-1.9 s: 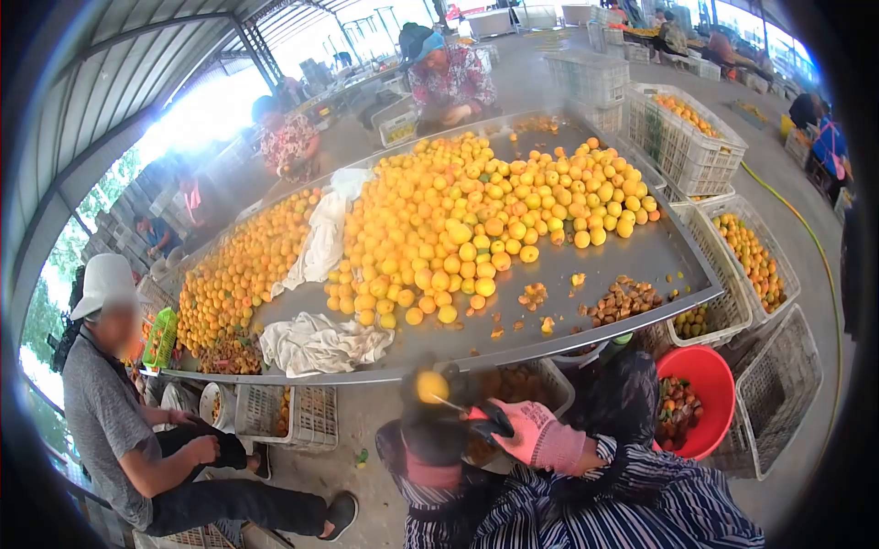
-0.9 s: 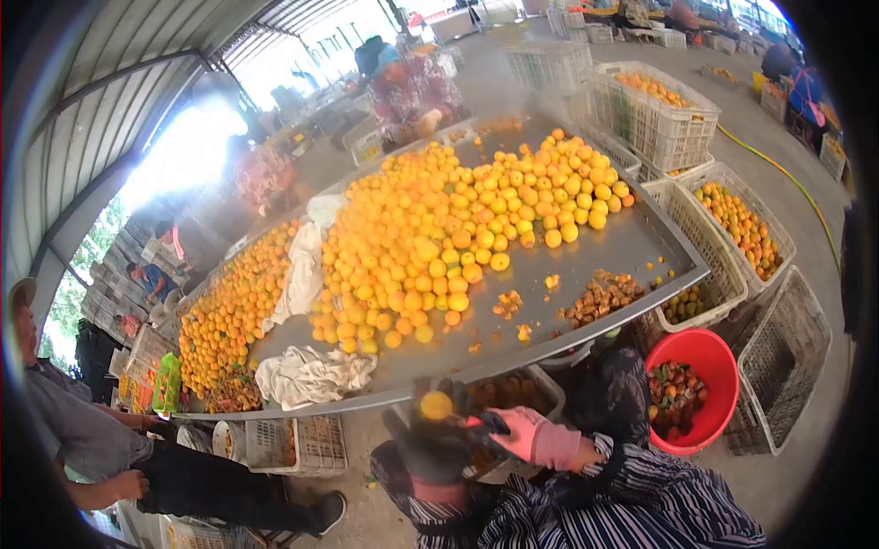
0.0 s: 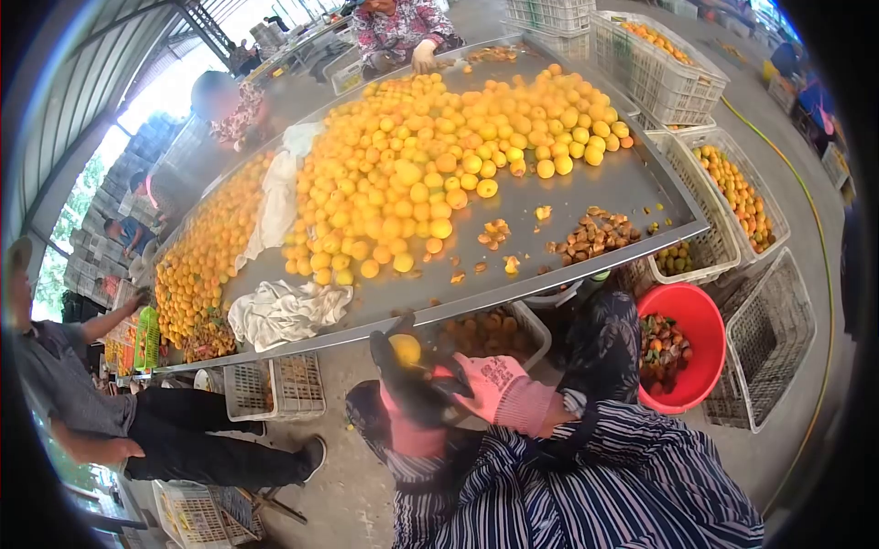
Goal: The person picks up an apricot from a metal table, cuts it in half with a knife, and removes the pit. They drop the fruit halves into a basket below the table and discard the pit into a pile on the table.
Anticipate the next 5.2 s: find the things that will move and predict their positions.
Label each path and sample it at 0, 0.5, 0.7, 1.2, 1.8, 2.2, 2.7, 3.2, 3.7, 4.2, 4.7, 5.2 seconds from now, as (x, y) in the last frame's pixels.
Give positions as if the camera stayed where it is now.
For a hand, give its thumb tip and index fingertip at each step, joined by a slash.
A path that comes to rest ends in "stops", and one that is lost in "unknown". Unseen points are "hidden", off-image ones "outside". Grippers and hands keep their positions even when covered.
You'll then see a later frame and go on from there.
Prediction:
red-handled curved knife: (439, 371) (441, 372) (447, 367) (444, 298) (469, 296) (501, 290) (488, 320) (465, 329) (463, 330) (480, 400) (510, 376) (505, 383)
yellow apricot: (404, 350) (406, 355) (367, 360) (450, 354) hidden hidden hidden (417, 395) (411, 396) (395, 389) (411, 392) (409, 406)
left hand: (374, 343)/(414, 320) (379, 349)/(418, 327) (346, 353)/(387, 331) (423, 337)/(424, 325) (444, 331)/(442, 334) (488, 340)/(470, 329) (513, 386)/(502, 361) (435, 382)/(406, 350) (401, 384)/(420, 373) (386, 381)/(414, 361) (416, 387)/(401, 360) (433, 400)/(394, 367)
right hand: (456, 398)/(456, 362) (446, 390)/(424, 384) (465, 377)/(457, 358) (448, 332)/(454, 308) (468, 326)/(464, 307) (500, 324)/(496, 309) (504, 395)/(491, 349) (476, 388)/(465, 339) (453, 366)/(445, 336) (454, 418)/(440, 391) (491, 366)/(459, 368) (466, 404)/(460, 382)

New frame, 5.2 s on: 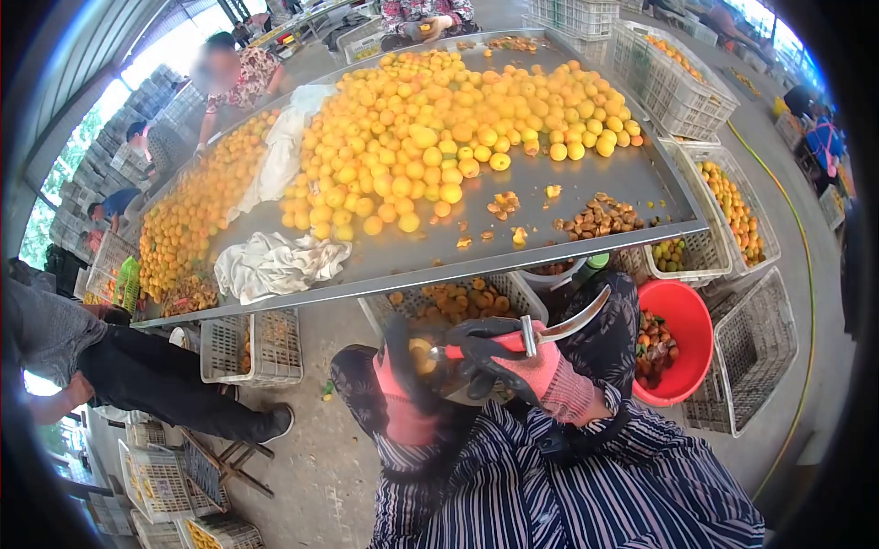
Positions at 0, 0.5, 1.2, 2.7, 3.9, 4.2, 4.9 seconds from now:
red-handled curved knife: (522, 339) (524, 337) (548, 274) (520, 233) (530, 227) (505, 273) (448, 334)
yellow apricot: (422, 355) (436, 354) (476, 296) (464, 226) hidden hidden hidden
yellow apricot: (408, 222) (408, 222) (408, 222) (408, 222) (410, 236) (422, 296) (428, 341)
left hand: (449, 350)/(410, 310) (456, 356)/(438, 314) (478, 274)/(483, 267) (450, 197)/(470, 214) (390, 240)/(403, 220) (409, 292)/(413, 267) (421, 343)/(425, 317)
right hand: (481, 359)/(473, 337) (495, 351)/(481, 328) (519, 291)/(505, 269) (500, 237)/(501, 209) (508, 229)/(508, 207) (519, 295)/(520, 270) (475, 357)/(454, 337)

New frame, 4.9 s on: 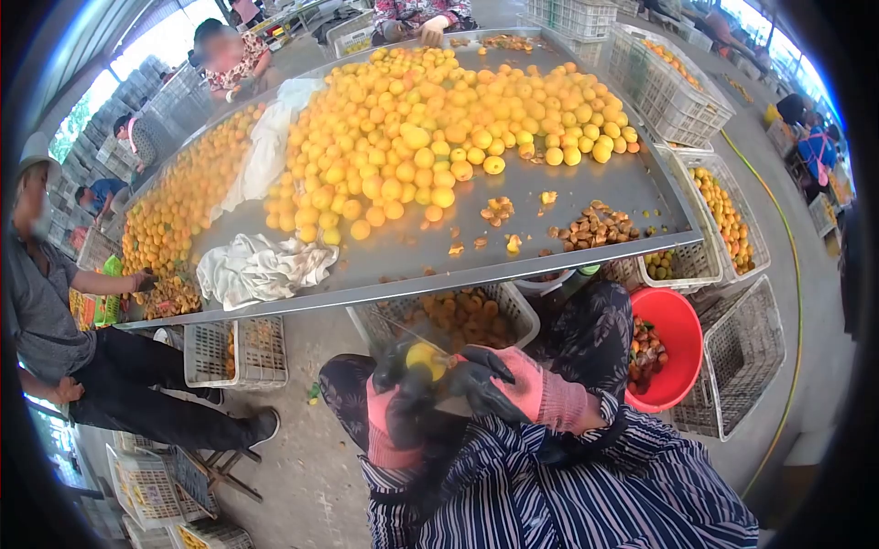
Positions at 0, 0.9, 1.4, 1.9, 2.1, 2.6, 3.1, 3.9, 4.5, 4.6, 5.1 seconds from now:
red-handled curved knife: (448, 357) (437, 371) (430, 366) (439, 357) (434, 366) (435, 365) (444, 361) (451, 309) (513, 322) (506, 345) (519, 346)
yellow apricot: (424, 361) (385, 351) (381, 340) (403, 336) (382, 336) (398, 343) (403, 340) (391, 352) (425, 358) (415, 356) (432, 357)
left hand: (419, 367)/(422, 337) (373, 364)/(380, 320) (373, 344)/(390, 316) (390, 338)/(411, 320) (372, 337)/(387, 317) (376, 339)/(398, 319) (377, 336)/(414, 328) (390, 340)/(406, 326) (406, 332)/(444, 323) (397, 337)/(432, 328) (425, 340)/(442, 332)
right hand: (476, 381)/(453, 360) (461, 394)/(439, 363) (455, 391)/(442, 368) (459, 376)/(452, 356) (459, 386)/(451, 366) (455, 385)/(440, 362) (436, 378)/(425, 377) (474, 340)/(454, 307) (492, 313)/(466, 308) (474, 346)/(457, 323) (476, 361)/(468, 345)

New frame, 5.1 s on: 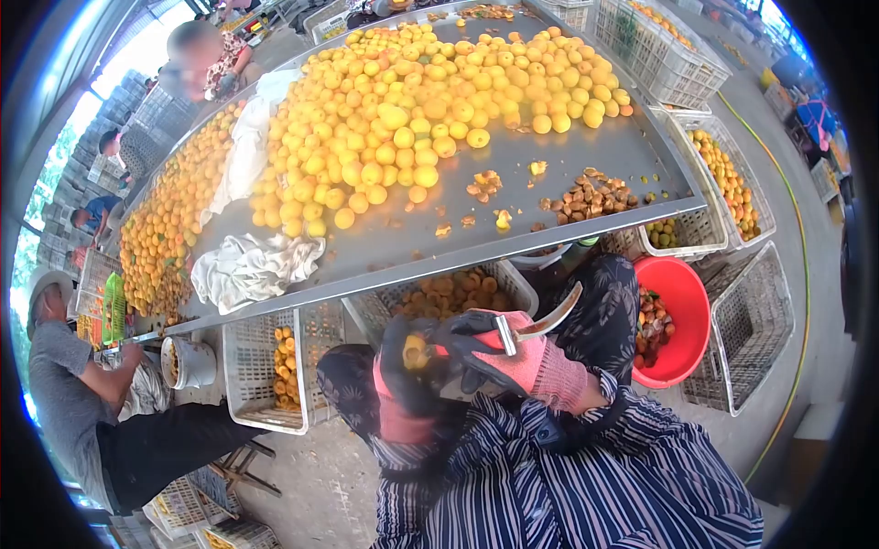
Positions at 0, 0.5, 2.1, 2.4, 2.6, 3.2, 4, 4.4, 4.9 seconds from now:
red-handled curved knife: (505, 336) (519, 305) (525, 246) (514, 225) (532, 206) (516, 220) (569, 198) (566, 221) (484, 300)
yellow apricot: (415, 351) (423, 323) hidden (448, 227) (447, 288) hidden hidden hidden hidden
small orange apricot: (418, 194) (418, 194) (418, 194) (418, 194) (418, 194) (453, 189) (504, 184) (460, 206) (413, 278)
left hand: (406, 333)/(425, 323) (444, 326)/(420, 291) (431, 203)/(451, 203) (446, 209)/(456, 217) (444, 262)/(453, 271) (432, 194)/(408, 179) (491, 175)/(502, 179) (453, 204)/(456, 182) (391, 279)/(419, 248)
right hand: (458, 354)/(451, 338) (475, 335)/(464, 318) (494, 245)/(485, 222) (500, 227)/(495, 197) (510, 203)/(512, 181) (494, 215)/(501, 190) (564, 199)/(558, 190) (568, 229)/(572, 206) (505, 336)/(487, 304)

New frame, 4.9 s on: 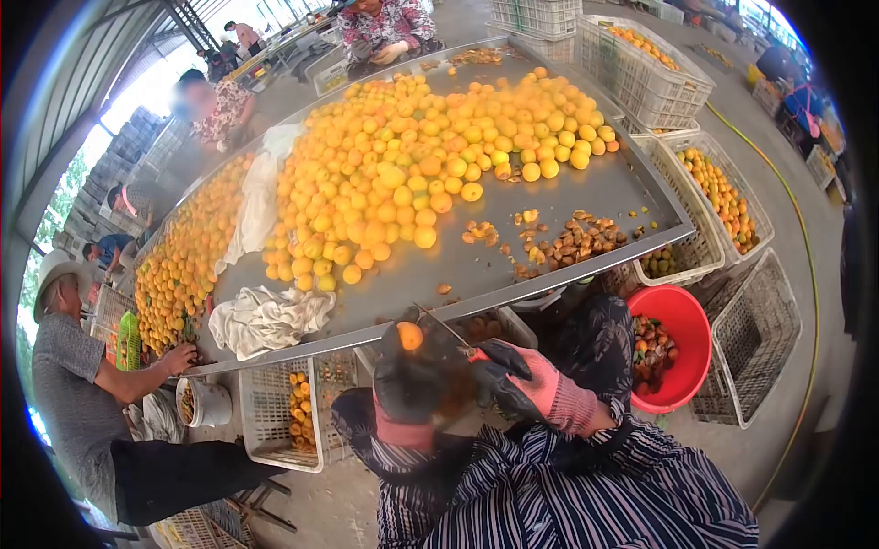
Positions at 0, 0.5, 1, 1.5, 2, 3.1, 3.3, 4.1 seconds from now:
red-handled curved knife: (471, 351) (450, 376) (448, 370) (444, 376) (433, 385) (424, 367) (439, 354) (488, 351)
small orange apricot: (409, 335) (403, 354) (407, 350) (399, 354) (393, 365) (409, 403) (387, 390) (416, 379)
left hand: (390, 338)/(413, 310) (383, 355)/(400, 325) (400, 354)/(418, 326) (384, 354)/(413, 327) (381, 361)/(404, 340) (410, 385)/(410, 372) (388, 375)/(399, 362) (438, 381)/(431, 348)
right hand: (489, 381)/(475, 354) (464, 400)/(451, 377) (463, 393)/(453, 369) (457, 398)/(454, 376) (438, 402)/(424, 394) (435, 402)/(418, 388) (438, 378)/(434, 366) (457, 365)/(453, 340)

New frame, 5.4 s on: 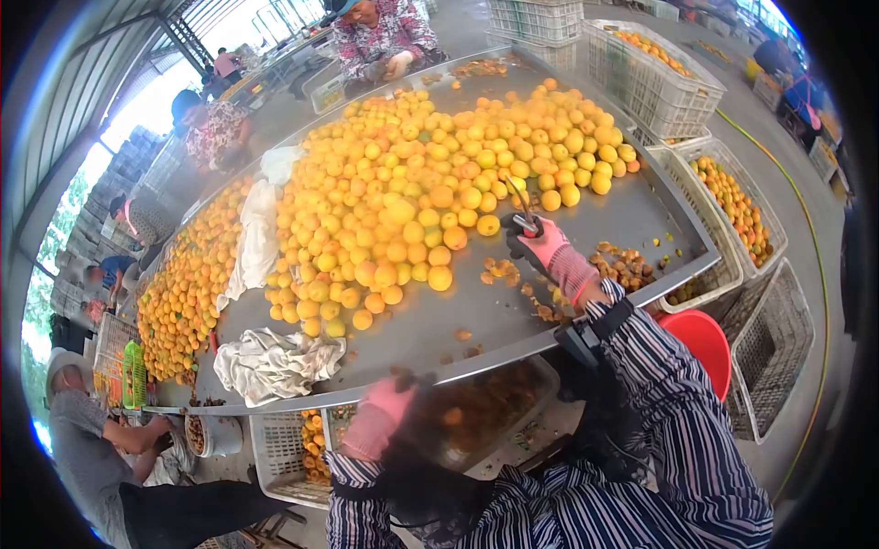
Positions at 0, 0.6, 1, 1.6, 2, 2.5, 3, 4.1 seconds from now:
red-handled curved knife: (529, 220) (416, 180) (403, 269) (410, 297) (409, 363) (487, 353) (447, 458) (434, 455)
large yellow apricot: hidden hidden hidden hidden (391, 377) (392, 435) (394, 455) (385, 450)
bunch of loose apricots: (389, 240) (386, 238) (401, 293) (388, 326) (396, 364) stops
left hand: (413, 377)/(406, 373) (324, 276)/(310, 270) (383, 309)/(370, 290) (415, 371)/(400, 339) (380, 376)/(386, 354) (357, 441)/(387, 404) (437, 448)/(366, 431) (368, 454)/(378, 417)
right hand: (512, 237)/(514, 220) (405, 188)/(410, 177) (411, 274)/(401, 257) (421, 301)/(417, 285) (421, 377)/(398, 334) (499, 396)/(489, 363) (475, 484)/(459, 456) (466, 478)/(451, 450)

